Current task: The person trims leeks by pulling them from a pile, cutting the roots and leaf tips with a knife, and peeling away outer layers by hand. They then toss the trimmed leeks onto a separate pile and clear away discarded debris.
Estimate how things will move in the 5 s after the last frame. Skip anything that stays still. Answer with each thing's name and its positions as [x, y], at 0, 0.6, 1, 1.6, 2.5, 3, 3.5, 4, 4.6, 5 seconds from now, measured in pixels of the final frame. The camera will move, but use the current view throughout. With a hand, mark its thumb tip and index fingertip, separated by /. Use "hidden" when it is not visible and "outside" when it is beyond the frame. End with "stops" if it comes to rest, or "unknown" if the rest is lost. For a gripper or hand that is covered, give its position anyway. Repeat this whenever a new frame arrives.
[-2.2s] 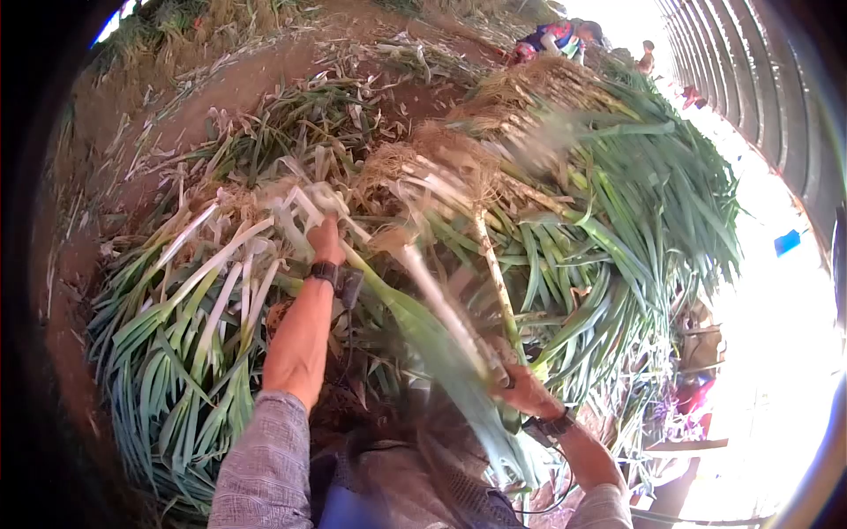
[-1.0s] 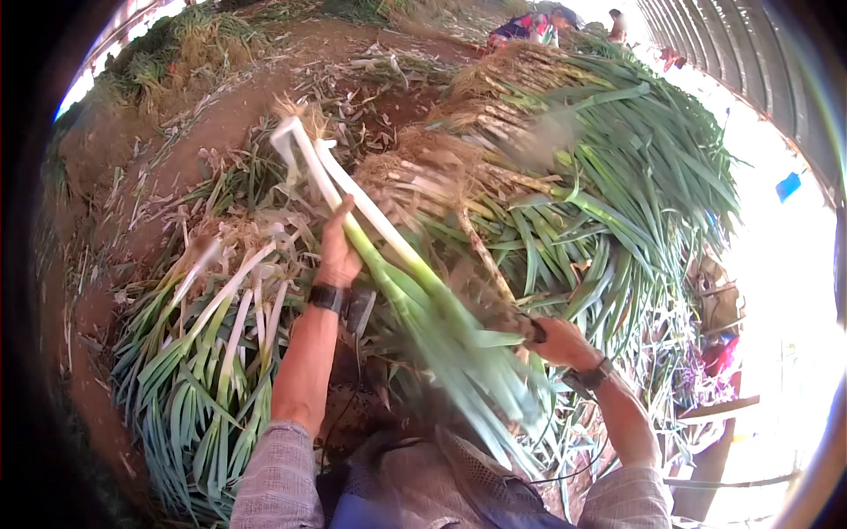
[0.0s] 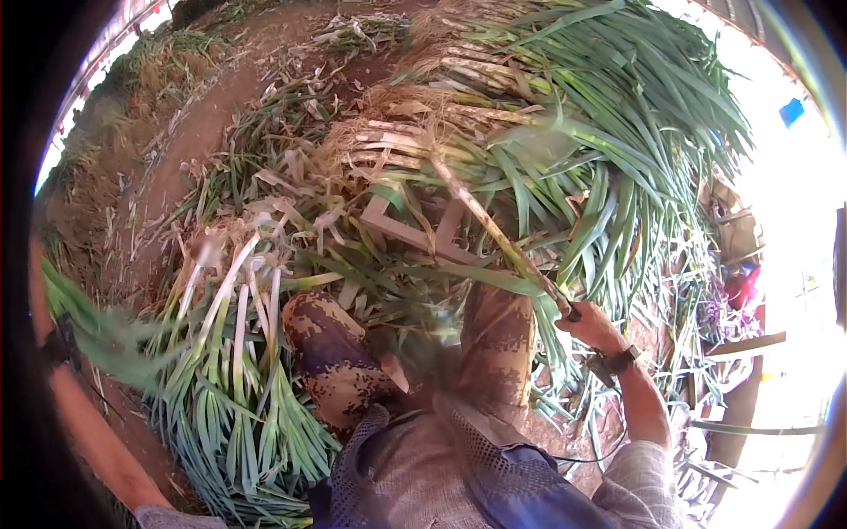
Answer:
black-handled knife: [553, 296] [574, 310] [568, 299] [520, 297] [481, 254] [478, 256] [464, 233] [493, 260] [461, 252] [462, 248]
single leek: [506, 245] [506, 245] [500, 246] [446, 274] [461, 290] [465, 295] [460, 294] [434, 321] [414, 316] [416, 306]
right hand: [558, 321]/[571, 319] [583, 325]/[595, 323] [581, 319]/[591, 312] [535, 314]/[547, 312] [499, 264]/[514, 251] [499, 266]/[511, 255] [484, 247]/[494, 235] [510, 277]/[521, 264] [483, 271]/[491, 250] [485, 268]/[491, 251]

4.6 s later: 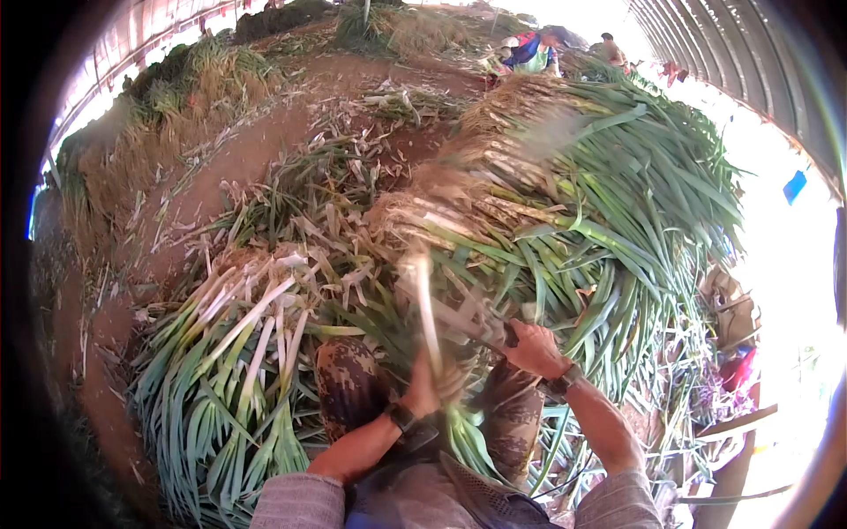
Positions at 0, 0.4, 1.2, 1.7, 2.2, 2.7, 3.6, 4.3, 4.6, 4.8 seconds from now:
black-handled knife: [483, 328] [485, 324] [476, 317] [482, 320] [489, 324] [475, 337] [541, 315] [551, 305] [574, 307] [583, 304]
single leek: [439, 374] [445, 365] [445, 361] [456, 368] [460, 365] [457, 359] [206, 185] hidden hidden hidden
left hand: [427, 336]/[443, 372] [430, 334]/[445, 373] [430, 334]/[443, 373] [442, 332]/[453, 367] [447, 340]/[451, 375] [433, 324]/[458, 352] [166, 75]/[172, 85] [424, 215]/[417, 212] [534, 203]/[526, 192] [552, 206]/[540, 200]
right hand: [500, 345]/[509, 329] [502, 343]/[509, 330] [495, 339]/[499, 321] [500, 345]/[504, 329] [510, 348]/[514, 332] [495, 360]/[501, 344] [549, 344]/[555, 341] [560, 332]/[565, 329] [579, 335]/[584, 333] [589, 334]/[591, 334]

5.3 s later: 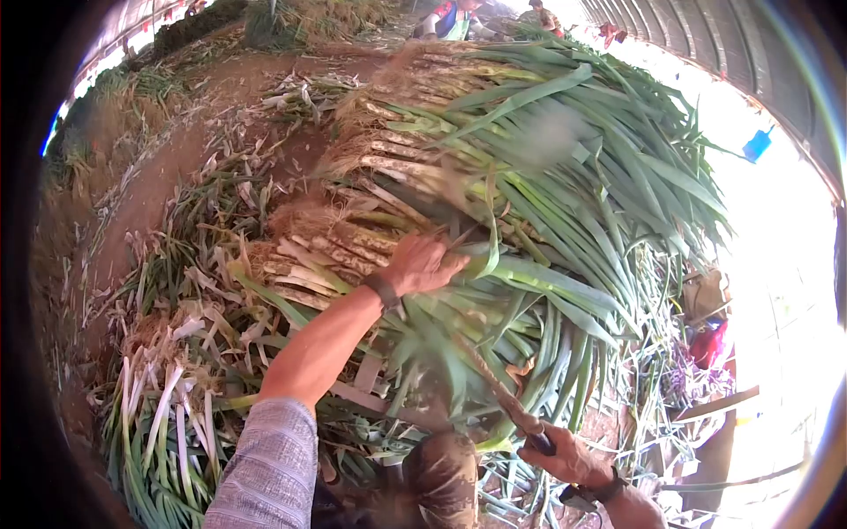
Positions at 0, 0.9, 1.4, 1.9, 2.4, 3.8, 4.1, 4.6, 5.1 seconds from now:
black-handled knife: [510, 401] [522, 418] [475, 462] [474, 455] [451, 428] [421, 451] [410, 417] [441, 473] [450, 467]
bunch of untrimmed leeks: [430, 275] [399, 324] [368, 348] [366, 356] stops
single leek: hidden hidden hidden [403, 429] [392, 428] [393, 451] [393, 436] [392, 449] [417, 500]
left hand: [463, 258]/[445, 248] [457, 347]/[437, 314] [381, 413]/[376, 380] [377, 428]/[392, 429] [355, 414]/[362, 412] [366, 408]/[380, 414] [370, 407]/[383, 408] [344, 380]/[346, 378] [379, 428]/[385, 418]
right hand: [521, 451]/[523, 433] [531, 474]/[532, 456] [504, 491]/[511, 473] [491, 472]/[500, 455] [467, 451]/[477, 431] [433, 475]/[439, 456] [417, 440]/[429, 421] [448, 492]/[453, 476] [457, 485]/[466, 466]

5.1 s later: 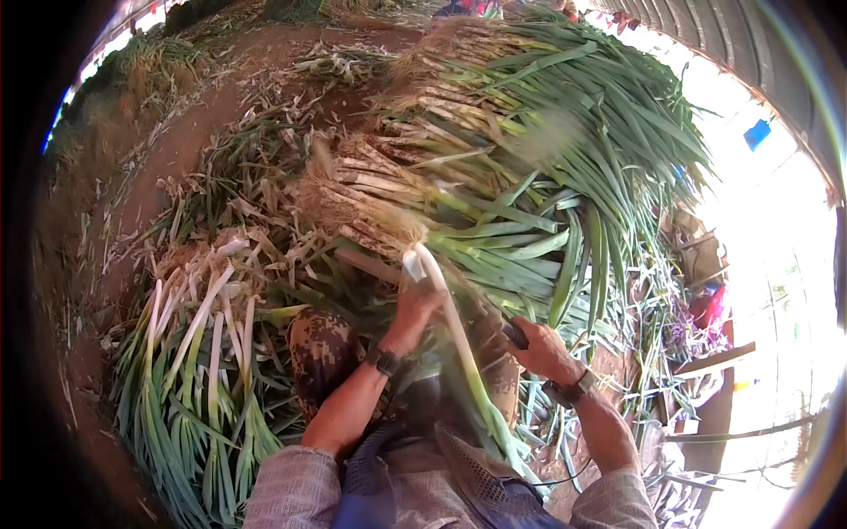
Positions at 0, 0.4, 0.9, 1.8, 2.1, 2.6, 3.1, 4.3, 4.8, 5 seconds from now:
black-handled knife: [500, 321] [494, 343] [496, 341] [477, 283] [444, 263] [507, 304] [494, 309] [479, 307] [437, 283] [435, 281]
single leek: [468, 364] [455, 357] [457, 369] [53, 295] [121, 351] hidden hidden hidden hidden hidden
pair of slender leeks: hidden hidden hidden hidden hidden [422, 274] [419, 265] [413, 275] [401, 274] [397, 276]
left hand: [441, 285]/[444, 281] [393, 243]/[407, 254] [384, 258]/[396, 262] unknown
right hand: [507, 338]/[513, 321] [507, 364]/[504, 337] [506, 368]/[507, 347] [499, 300]/[501, 286] [465, 275]/[464, 264] [526, 320]/[528, 308] [510, 327]/[510, 317] [492, 323]/[489, 307] [447, 295]/[446, 279] [443, 291]/[441, 276]

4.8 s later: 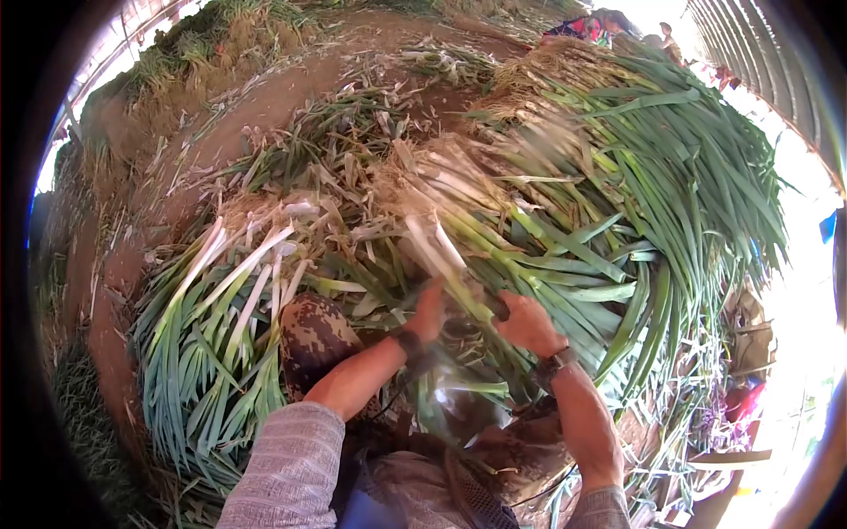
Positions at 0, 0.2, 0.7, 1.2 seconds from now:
black-handled knife: [490, 302] [488, 299] [512, 326] [540, 340]
left hand: [444, 271]/[464, 273] [435, 269]/[456, 271] [463, 290]/[457, 294] [462, 275]/[460, 284]
right hand: [495, 316]/[500, 300] [493, 312]/[496, 295] [521, 344]/[523, 318] [548, 365]/[552, 345]

